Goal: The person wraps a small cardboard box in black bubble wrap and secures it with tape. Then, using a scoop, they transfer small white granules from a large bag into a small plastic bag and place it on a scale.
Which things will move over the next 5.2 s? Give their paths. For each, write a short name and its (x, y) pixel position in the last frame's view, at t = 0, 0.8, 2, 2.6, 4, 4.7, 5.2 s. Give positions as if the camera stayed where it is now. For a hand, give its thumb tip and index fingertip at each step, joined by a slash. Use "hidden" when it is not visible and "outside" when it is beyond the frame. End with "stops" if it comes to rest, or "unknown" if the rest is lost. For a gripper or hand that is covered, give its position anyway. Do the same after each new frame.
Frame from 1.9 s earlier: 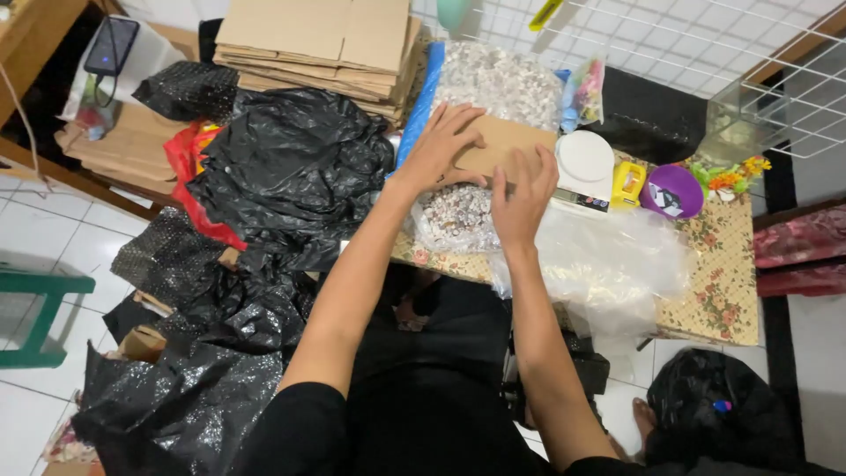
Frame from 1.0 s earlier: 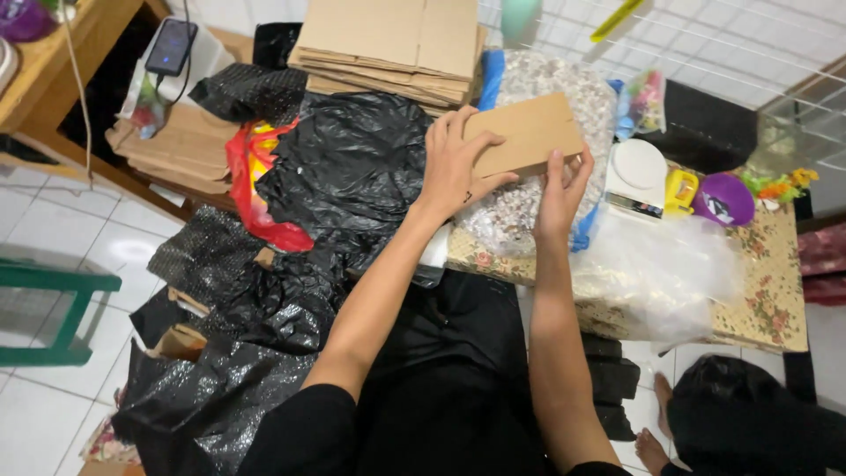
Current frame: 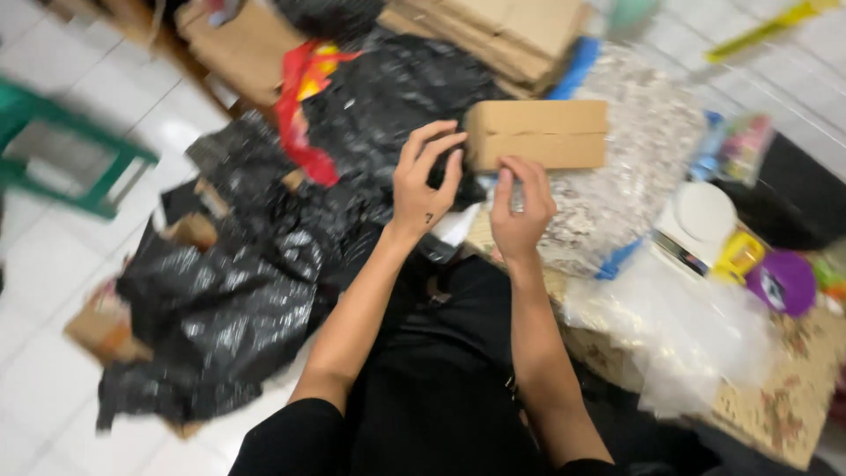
black bubble wrap sheet: hidden (279, 261) (256, 265) (204, 202) (739, 192) (770, 210) (705, 166)
left hand: (457, 151)/(467, 134) (279, 259)/(276, 249) (227, 260)/(237, 263) (154, 215)/(167, 199) (682, 164)/(650, 135) (662, 162)/(682, 119) (606, 169)/(614, 134)
right hand: (505, 167)/(501, 158) (266, 241)/(261, 235) (237, 248)/(217, 244) (228, 207)/(217, 184) (762, 248)/(830, 238) (804, 230)/(829, 204) (767, 169)/(789, 146)

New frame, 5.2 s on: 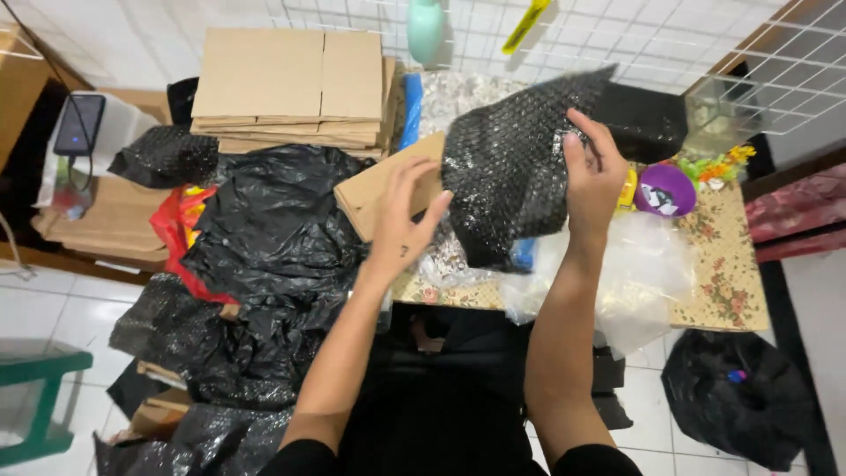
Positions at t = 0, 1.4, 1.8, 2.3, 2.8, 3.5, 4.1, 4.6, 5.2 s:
small cardboard box: (393, 186) (401, 178) (398, 160) (408, 136) (476, 153) (522, 160) (487, 155) (484, 154) (480, 156)
black bubble wrap sheet: (513, 165) (511, 189) (489, 198) (485, 189) (486, 211) (486, 206) (468, 198) stops
left hand: (453, 195)/(443, 166) (422, 222)/(420, 174) (420, 197)/(406, 157) (431, 182)/(400, 142) (477, 202)/(493, 161) (440, 163)/(426, 129) (419, 153)/(416, 132) (451, 164)/(420, 133) (450, 171)/(416, 139)
right hand: (566, 137)/(570, 114) (595, 98)/(611, 74) (472, 192)/(485, 151) (449, 173)/(467, 146) (562, 158)/(565, 127) (561, 159)/(587, 144) (523, 150)/(552, 135) (523, 151)/(545, 137) (518, 145)/(536, 138)

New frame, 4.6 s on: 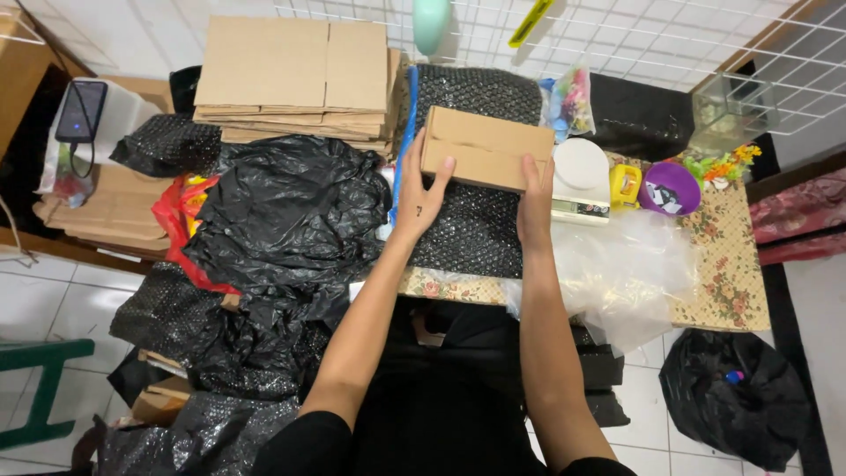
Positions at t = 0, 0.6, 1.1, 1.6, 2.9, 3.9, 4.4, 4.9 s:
black bubble wrap sheet: (469, 196) (469, 196) (469, 196) (469, 196) (474, 196) (477, 198) (484, 153) (486, 147)
left hand: (453, 159)/(423, 126) (452, 166)/(418, 133) (452, 169)/(421, 133) (455, 173)/(422, 137) (456, 186)/(467, 142) (439, 218)/(447, 209) (441, 137)/(440, 120) (504, 150)/(505, 131)
right hand: (526, 148)/(548, 134) (522, 141)/(540, 135) (520, 150)/(533, 145) (513, 167)/(552, 142) (489, 263)/(495, 216) (517, 215)/(510, 197) (542, 153)/(548, 164) (539, 124)/(544, 117)

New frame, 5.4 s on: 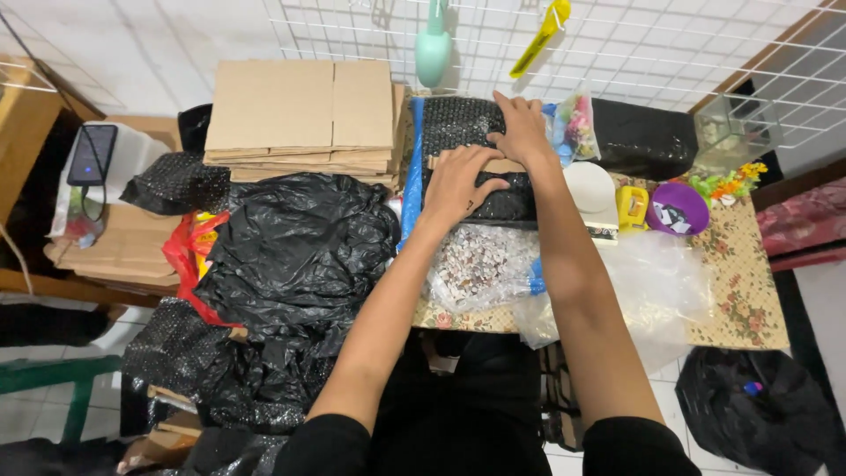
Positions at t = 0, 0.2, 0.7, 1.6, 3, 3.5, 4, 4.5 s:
small cardboard box: (486, 181) (484, 183) (485, 191) (489, 192) (499, 191) (500, 191) (492, 204) (490, 199)
black bubble wrap sheet: (482, 165) (481, 167) (483, 184) (488, 192) (499, 191) (500, 191) (492, 204) (490, 199)
left hand: (507, 183)/(503, 158) (506, 185)/(504, 155) (508, 187)/(504, 130) (427, 186)/(423, 185) (481, 221)/(473, 189) (471, 172)/(459, 165) (474, 211)/(428, 200) (464, 198)/(414, 164)
right hand: (490, 136)/(496, 95) (498, 129)/(501, 115) (511, 175)/(505, 169) (513, 193)/(518, 194) (523, 232)/(523, 191) (536, 233)/(582, 152) (536, 179)/(546, 175) (545, 177)/(559, 183)

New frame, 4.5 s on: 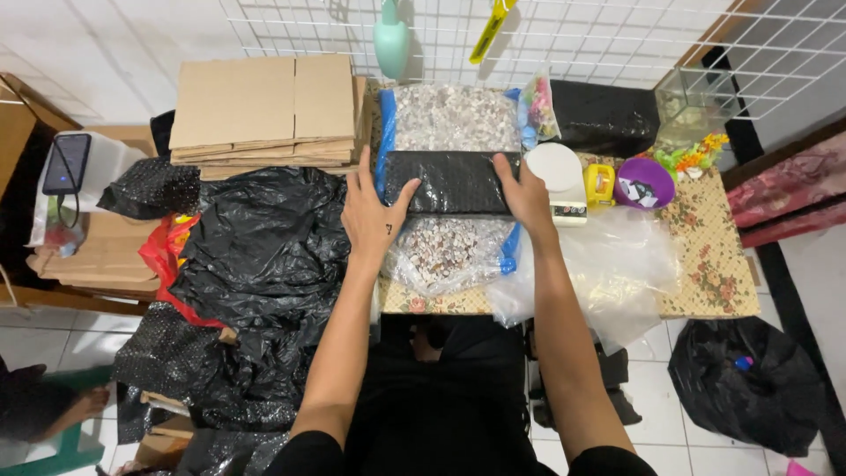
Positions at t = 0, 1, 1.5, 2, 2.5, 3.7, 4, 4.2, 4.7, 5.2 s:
piece of clear tape: hidden hidden hidden hidden (609, 205) (607, 208) (605, 207) (605, 208) (603, 220) (605, 224)
left hand: (416, 179)/(365, 148) (603, 201)/(619, 183) (602, 187)/(613, 169) (605, 187)/(609, 174) (614, 186)/(622, 170) (602, 184)/(610, 175) (602, 184)/(610, 175) (603, 186)/(611, 175) (594, 236)/(595, 231) (574, 258)/(571, 254)
right hand: (497, 154)/(517, 162) (606, 204)/(615, 195) (603, 192)/(602, 193) (609, 199)/(611, 198) (614, 206)/(616, 204) (609, 207)/(618, 206) (607, 208)/(618, 206) (606, 216)/(621, 207) (626, 218)/(638, 214) (594, 255)/(617, 239)

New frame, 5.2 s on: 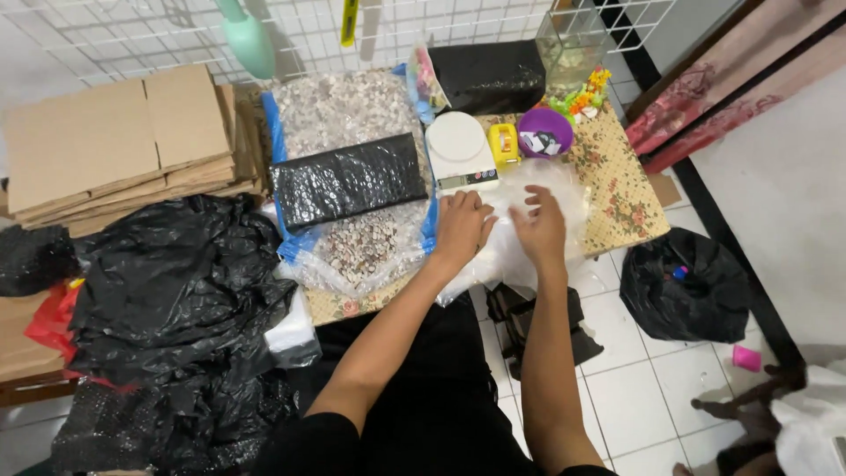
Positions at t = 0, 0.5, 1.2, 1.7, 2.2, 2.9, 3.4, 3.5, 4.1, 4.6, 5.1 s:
piece of clear tape: (513, 177) (511, 182) (353, 198) (343, 195) (331, 193) hidden hidden hidden hidden hidden hidden
left hand: (493, 218)/(490, 214) (497, 218)/(498, 204) (348, 200)/(352, 194) (329, 201)/(331, 201) (327, 200)/(332, 194) (341, 223)/(312, 181) (313, 177)/(273, 166) (311, 179)/(276, 170) (305, 184)/(275, 176) (310, 217)/(273, 148) (305, 198)/(278, 153)
right hand: (510, 210)/(527, 189) (513, 194)/(517, 168) (365, 200)/(367, 165) (360, 191)/(367, 153) (334, 195)/(341, 156) (367, 197)/(373, 154) (381, 158)/(426, 124) (382, 154)/(427, 120) (392, 156)/(434, 121) (392, 204)/(432, 106) (391, 169)/(427, 95)

